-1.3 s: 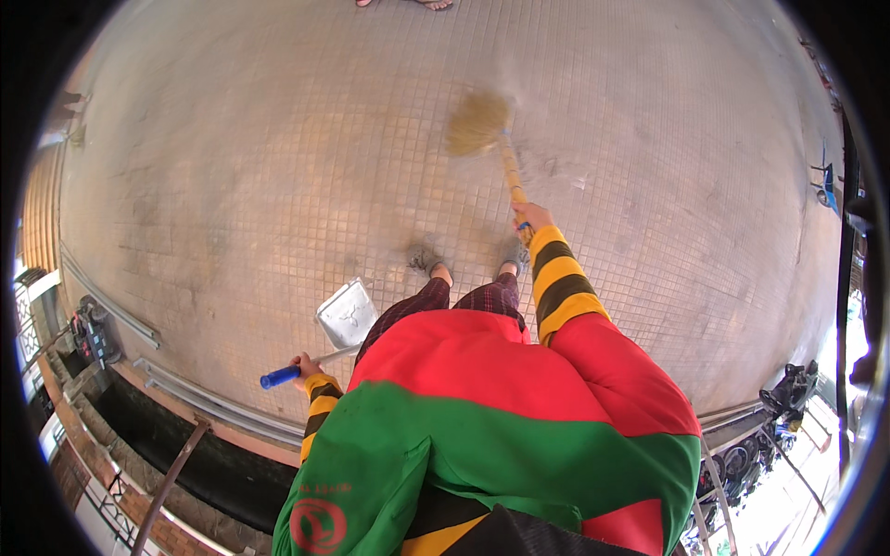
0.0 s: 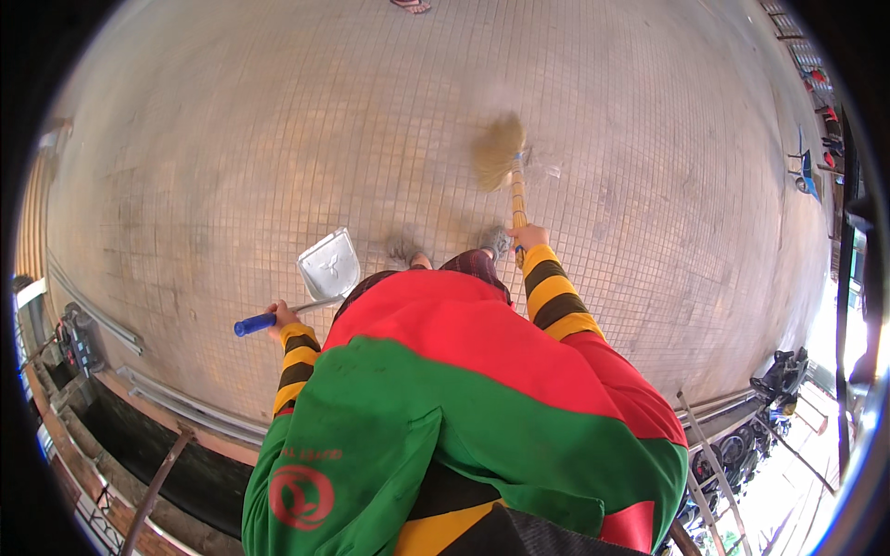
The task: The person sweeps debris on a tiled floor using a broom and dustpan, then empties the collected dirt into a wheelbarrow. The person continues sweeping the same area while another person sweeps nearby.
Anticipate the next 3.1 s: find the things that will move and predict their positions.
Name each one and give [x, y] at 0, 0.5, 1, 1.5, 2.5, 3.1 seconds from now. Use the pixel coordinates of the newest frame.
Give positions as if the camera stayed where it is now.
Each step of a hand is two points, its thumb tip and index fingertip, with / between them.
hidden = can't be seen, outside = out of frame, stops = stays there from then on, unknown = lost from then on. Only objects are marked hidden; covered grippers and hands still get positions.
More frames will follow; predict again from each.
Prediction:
straw broom with bamboo handle: [516, 181] [462, 218] [530, 183] [379, 211] [473, 271] [542, 256]
metal dustpan with blue-grip handle: [328, 270] [332, 293] [333, 245] [338, 277] [332, 275] [419, 252]
left hand: [281, 302]/[278, 304] [288, 302]/[282, 302] [280, 298]/[276, 300] [288, 294]/[283, 295] [293, 291]/[288, 293] [382, 260]/[371, 247]
right hand: [506, 231]/[513, 237] [516, 299]/[517, 290] [536, 259]/[546, 251] [437, 274]/[440, 254] [527, 368]/[531, 360] [556, 380]/[560, 374]

